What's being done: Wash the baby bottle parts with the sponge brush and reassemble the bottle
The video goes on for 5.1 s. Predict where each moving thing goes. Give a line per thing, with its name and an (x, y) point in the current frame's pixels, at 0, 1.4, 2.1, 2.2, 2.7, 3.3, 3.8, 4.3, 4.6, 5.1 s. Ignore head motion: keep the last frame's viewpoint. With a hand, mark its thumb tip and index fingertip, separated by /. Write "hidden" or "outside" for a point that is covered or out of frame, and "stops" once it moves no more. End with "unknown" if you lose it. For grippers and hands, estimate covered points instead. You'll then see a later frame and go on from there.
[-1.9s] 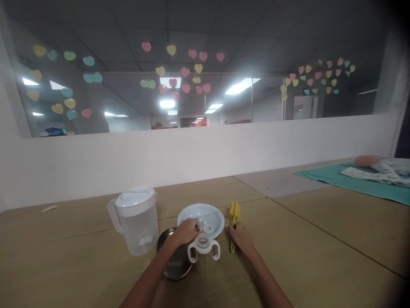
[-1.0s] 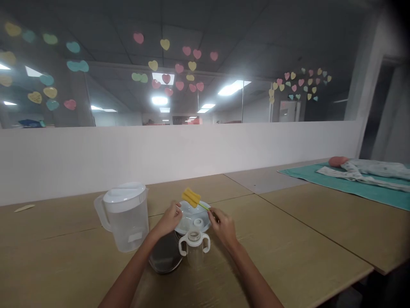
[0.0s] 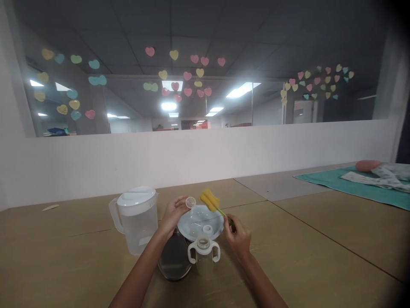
yellow sponge brush with green handle: (219, 210) (215, 214) (216, 213) (215, 213) (207, 216) (213, 210) (216, 210) (211, 213) (220, 206) (218, 211)
weighted straw with clear disc top: (197, 217) (192, 225) (189, 216) (173, 237) (172, 243) (170, 246) (166, 251) (159, 260) stops
clear silicone nipple: hidden hidden hidden hidden (193, 231) (193, 231) (191, 214) (188, 205) (180, 214) (176, 234)
left hand: (191, 205)/(188, 196) (193, 222)/(192, 218) (195, 220)/(194, 210) (193, 212)/(192, 204) (188, 206)/(188, 200) (171, 235)/(181, 222) (192, 221)/(195, 220) (187, 202)/(188, 202) (177, 217)/(181, 216) unknown
right hand: (226, 219)/(225, 217) (228, 221)/(223, 218) (228, 221)/(223, 219) (228, 222)/(222, 219) (222, 223)/(216, 218) (228, 220)/(222, 213) (228, 219)/(223, 214) (225, 222)/(219, 219) (232, 218)/(227, 213) (229, 219)/(225, 217)

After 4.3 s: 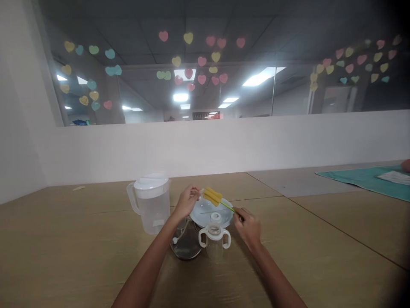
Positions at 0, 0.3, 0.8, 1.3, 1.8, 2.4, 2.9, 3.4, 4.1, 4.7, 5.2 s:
yellow sponge brush with green handle: (224, 204) (233, 197) (230, 202) (231, 212) (233, 209) (224, 218) (223, 216) (223, 215) (238, 197) (216, 210) (243, 201)
clear baby bottle with white handles: (215, 240) (215, 240) (215, 240) (215, 240) (215, 240) (215, 240) (215, 240) (215, 240) (210, 216) (194, 204) (191, 200)
clear silicone nipple: (201, 193) (193, 201) (188, 219) (182, 240) (187, 237) stops
white screw collar ring: (216, 218) (216, 218) (216, 218) (216, 218) (216, 218) (203, 219) (193, 223) (189, 244) stops
left hand: (200, 191)/(200, 191) (189, 204)/(193, 204) unknown
right hand: (238, 213)/(231, 209) (245, 210)/(240, 205) (242, 211)/(237, 209) (248, 215)/(242, 212) (247, 213)/(242, 211) (239, 216)/(234, 217) (241, 216)/(235, 216) (241, 216)/(236, 215) (249, 210)/(241, 208) (236, 212)/(236, 218) (258, 209)/(257, 216)

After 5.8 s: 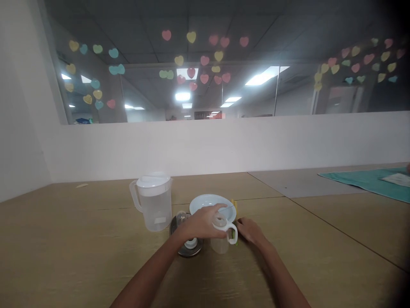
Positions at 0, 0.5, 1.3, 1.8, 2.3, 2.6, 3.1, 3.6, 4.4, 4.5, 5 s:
yellow sponge brush with green handle: (235, 219) (235, 220) (235, 207) stops
clear baby bottle with white handles: (220, 231) (215, 238) stops
weighted straw with clear disc top: hidden hidden (180, 232) (192, 202) (205, 206) (206, 207) (206, 209) (206, 206) (206, 206) (206, 206) (210, 206)
thin wire straw brush: (221, 210) (221, 210) (218, 208) (219, 206) (239, 209) (214, 211) (215, 209) (217, 206) (220, 207) stops
left hand: (227, 236)/(227, 204) (215, 229)/(215, 213) (186, 224)/(187, 221) (199, 196)/(201, 199) (207, 206)/(208, 211) (209, 208)/(211, 212) (209, 209)/(213, 211) (212, 205)/(214, 209) (209, 207)/(213, 209) (210, 207)/(212, 210) (214, 207)/(218, 212)
right hand: (237, 221)/(238, 229) (234, 208)/(232, 204) (220, 202)/(217, 202) (221, 205)/(216, 200) (252, 213)/(249, 208) (230, 229)/(223, 224) (229, 208)/(229, 197) (227, 204)/(220, 201) (226, 205)/(219, 202) (225, 206)/(217, 203) (219, 205)/(212, 204)

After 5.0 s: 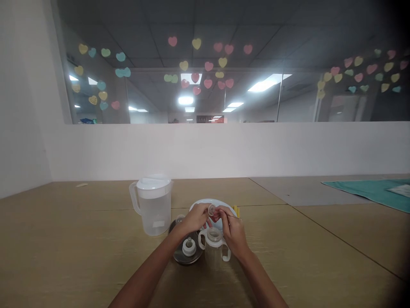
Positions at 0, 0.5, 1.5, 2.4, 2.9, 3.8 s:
thin wire straw brush: (225, 214) (224, 214) (236, 218) (225, 221) (226, 219) (225, 215)
left hand: (214, 212)/(218, 217) (221, 211)/(220, 219) (220, 211)/(226, 215) (212, 209)/(214, 215) (200, 211)/(205, 212) (216, 206)/(216, 206)
right hand: (220, 210)/(213, 209) (227, 214)/(217, 214) (270, 225)/(246, 221) (252, 210)/(239, 219) (253, 210)/(241, 218) (244, 211)/(239, 213)

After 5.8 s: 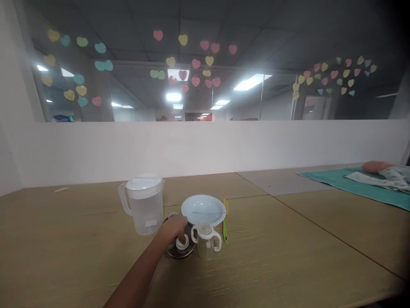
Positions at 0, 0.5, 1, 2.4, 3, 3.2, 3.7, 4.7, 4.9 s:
clear silicone nipple: (182, 239) (181, 239) (181, 223) (213, 209) (206, 223) (209, 224) (207, 220) stops
white screw collar ring: (182, 243) (181, 243) (181, 228) (217, 212) (207, 228) (209, 229) (207, 226) stops
left hand: (183, 244)/(183, 234) (182, 243)/(182, 236) (180, 225)/(178, 224) (204, 231)/(202, 216) (205, 234)/(203, 216) (207, 242)/(201, 217) (211, 241)/(203, 216) stops

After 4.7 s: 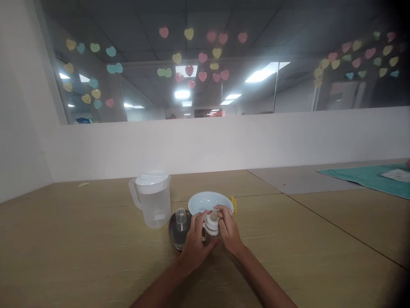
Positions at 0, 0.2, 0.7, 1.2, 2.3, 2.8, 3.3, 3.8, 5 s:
clear bottle cap: (181, 218) (181, 218) (181, 218) (181, 218) (179, 212) (210, 217) (213, 221) (211, 221) (213, 216)
left hand: (218, 238)/(208, 212) (219, 239)/(207, 211) (218, 235)/(202, 207) (214, 235)/(204, 207) (181, 214)/(181, 204) (213, 226)/(217, 211) (212, 223)/(212, 209) (213, 224)/(215, 211) (216, 237)/(205, 206)
right hand: (222, 216)/(213, 210) (220, 215)/(212, 212) (222, 220)/(217, 218) (209, 220)/(210, 207) (206, 223)/(212, 209) (212, 224)/(216, 208) (207, 223)/(213, 214) (208, 222)/(214, 221) (214, 218)/(214, 207)

